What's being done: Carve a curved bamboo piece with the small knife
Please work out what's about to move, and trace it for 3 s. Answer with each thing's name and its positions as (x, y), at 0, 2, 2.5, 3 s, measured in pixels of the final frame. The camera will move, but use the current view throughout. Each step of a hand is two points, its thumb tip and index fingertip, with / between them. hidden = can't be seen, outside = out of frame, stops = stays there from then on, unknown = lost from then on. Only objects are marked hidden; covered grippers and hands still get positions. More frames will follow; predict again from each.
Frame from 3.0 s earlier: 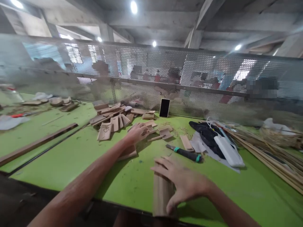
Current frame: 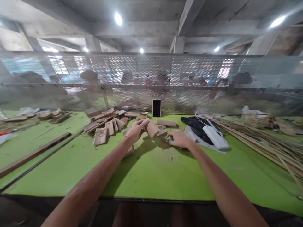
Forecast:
small black and teal knife: (170, 140) (151, 138) (153, 136) (156, 133)
short curved bamboo piece: (151, 129) (142, 133) stops
left hand: (148, 120)/(149, 120) (147, 121)/(148, 128) (148, 122)/(150, 129) (145, 121)/(147, 127)
right hand: (170, 143)/(167, 139) (153, 140)/(147, 133) (154, 137)/(149, 130) (157, 135)/(152, 129)

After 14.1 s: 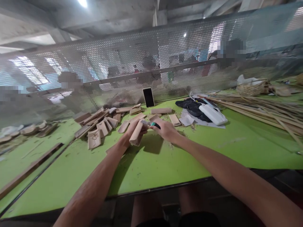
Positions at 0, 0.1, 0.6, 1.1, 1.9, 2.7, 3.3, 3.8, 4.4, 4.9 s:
small black and teal knife: (154, 125) (154, 125) (161, 118) (150, 131) (155, 123) (156, 122) (156, 125) (157, 121) stops
short curved bamboo piece: (137, 133) (136, 133) (138, 134) (138, 128) (140, 128) (143, 126) (141, 126) (146, 124) stops
left hand: (144, 120)/(140, 124) (145, 121)/(140, 125) (147, 122)/(140, 126) (137, 116)/(139, 122) (140, 118)/(140, 119) (139, 118)/(143, 119) (138, 118)/(138, 120) (146, 123)/(146, 117) (147, 122)/(146, 118) (146, 123)/(146, 119)
right hand: (150, 126)/(153, 126) (149, 127)/(153, 126) (156, 118)/(159, 121) (146, 133)/(148, 133) (150, 124)/(152, 127) (152, 123)/(154, 127) (151, 125)/(156, 130) (153, 122)/(156, 124) (156, 122)/(159, 125) (156, 123)/(161, 123)

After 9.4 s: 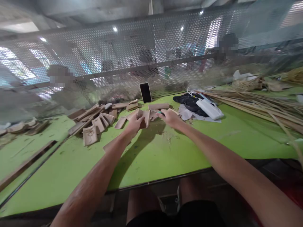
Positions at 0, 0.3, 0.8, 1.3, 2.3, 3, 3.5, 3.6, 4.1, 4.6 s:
small black and teal knife: (160, 113) (155, 117) (157, 115) (158, 113) (158, 113) (158, 115) (158, 123) (157, 125) (156, 122) (156, 121)
left hand: (146, 117)/(145, 116) (147, 116)/(145, 117) (149, 118)/(147, 118) (149, 119)/(148, 120) (149, 120)/(147, 121) (146, 118)/(144, 116) (142, 113)/(142, 113) stops
right hand: (156, 113)/(160, 117) (151, 119)/(155, 121) (154, 116)/(157, 116) (154, 115)/(158, 115) (157, 113)/(161, 115) (154, 115)/(157, 117) (153, 129)/(158, 129) (153, 131)/(159, 131) (153, 125)/(155, 124) (153, 124)/(157, 125)

